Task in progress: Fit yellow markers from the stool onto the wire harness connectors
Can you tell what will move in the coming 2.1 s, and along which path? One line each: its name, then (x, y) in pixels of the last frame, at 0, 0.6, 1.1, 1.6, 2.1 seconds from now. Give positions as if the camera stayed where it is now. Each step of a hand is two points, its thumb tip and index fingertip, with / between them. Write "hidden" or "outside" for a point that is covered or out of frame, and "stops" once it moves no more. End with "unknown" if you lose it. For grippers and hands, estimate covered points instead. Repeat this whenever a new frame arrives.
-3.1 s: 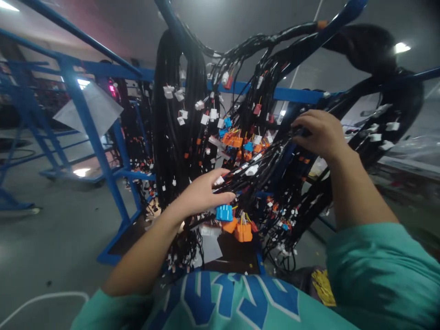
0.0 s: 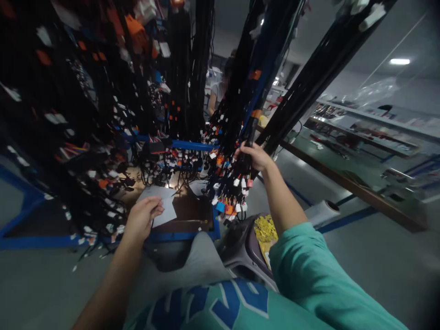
black wire harness with blue and orange connectors: (232, 186) (223, 216) (221, 217) (240, 229) (249, 224)
left hand: (160, 200)/(160, 199) (231, 198)/(224, 180) (233, 203)/(237, 197) (241, 235)/(254, 212) (258, 230)/(256, 227)
right hand: (241, 146)/(243, 147) (245, 161)/(235, 162) (259, 169)/(254, 171) (244, 159)/(238, 165) (252, 162)/(245, 168)

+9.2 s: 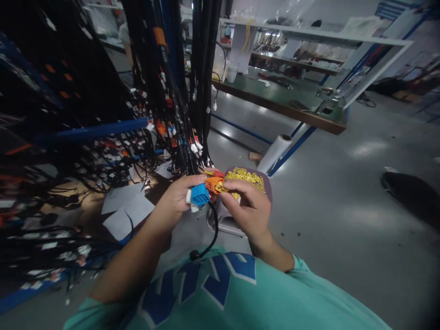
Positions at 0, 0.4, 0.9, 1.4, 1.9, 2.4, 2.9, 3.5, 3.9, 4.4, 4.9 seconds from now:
black wire harness with blue and orange connectors: (201, 182) (203, 182) (204, 184) (204, 184) (203, 187) (200, 188) (203, 182) (210, 179) (215, 177) (210, 175) (213, 174)
left hand: (207, 180)/(213, 179) (208, 180)/(214, 187) (210, 183)/(212, 184) (211, 183)/(218, 178) (212, 185)/(215, 182) (208, 183)/(213, 182) (209, 173)/(216, 167) (214, 176)/(215, 178) (222, 181)/(227, 173) (217, 176)/(218, 162) (218, 173)/(218, 163)
right hand: (222, 194)/(220, 188) (225, 189)/(223, 185) (224, 188)/(224, 184) (219, 187)/(224, 180) (216, 185)/(219, 183) (214, 191)/(219, 183) (219, 182)/(218, 176) (220, 185)/(213, 170) (251, 168)/(250, 150) (256, 186)/(257, 187) (251, 184)/(253, 183)

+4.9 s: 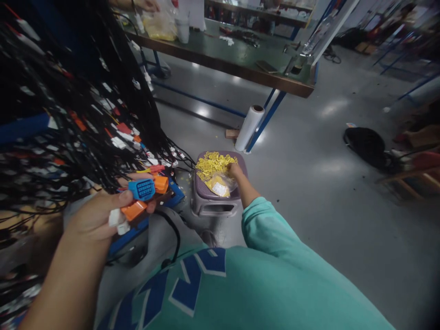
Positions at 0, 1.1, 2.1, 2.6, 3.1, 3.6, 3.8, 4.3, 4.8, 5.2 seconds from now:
black wire harness with blue and orange connectors: (137, 191) (146, 197) (125, 211) (126, 213) (122, 225) (122, 224) (121, 223) (123, 221) (125, 220) (123, 209)
small yellow marker: hidden (198, 177) (130, 214) (145, 207) (146, 219) (145, 215) (143, 215) (145, 215) (144, 214) (134, 202)
left hand: (136, 193)/(152, 169) (150, 197)/(154, 195) (118, 215)/(165, 193) (112, 218)/(162, 193) (124, 230)/(148, 214) (119, 224)/(144, 222) (117, 226)/(145, 217) (120, 221)/(144, 221) (121, 223)/(144, 219) (111, 210)/(144, 196)
right hand: (225, 168)/(227, 167) (197, 187)/(207, 179) (147, 216)/(125, 228) (150, 218)/(137, 201) (144, 219)/(134, 211) (144, 221)/(124, 213) (147, 217)/(128, 207) (149, 211)/(129, 207) (142, 211)/(130, 207) (248, 154)/(247, 153)

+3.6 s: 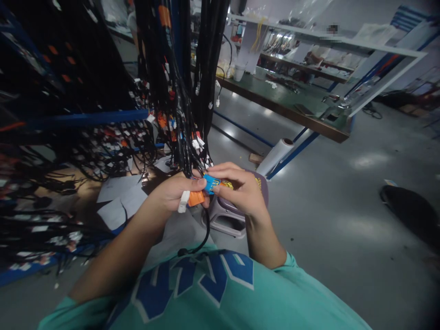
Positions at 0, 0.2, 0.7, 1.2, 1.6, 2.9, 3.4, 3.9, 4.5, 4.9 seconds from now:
black wire harness with blue and orange connectors: (201, 185) (199, 184) (200, 184) (201, 184) (200, 177) (204, 169) (207, 170) (204, 164) (215, 159) (214, 161)
small yellow marker: (215, 184) (213, 184) (214, 185) (213, 184) (207, 175) (209, 168) (214, 168) (213, 158) (222, 152) (223, 153)
left hand: (206, 182)/(208, 191) (205, 182)/(209, 188) (206, 181)/(208, 190) (206, 182)/(208, 189) (201, 173)/(208, 175) (207, 166)/(208, 168) (210, 167)/(214, 168) (209, 156)/(214, 162) (214, 151)/(230, 154) (218, 152)/(228, 154)
right hand: (212, 189)/(206, 177) (212, 188)/(207, 176) (214, 184)/(208, 176) (211, 183)/(206, 177) (276, 176)/(274, 175) (253, 187)/(254, 186) (251, 187)/(253, 187) (260, 173)/(259, 173) (228, 178)/(226, 176) (222, 178)/(222, 176)

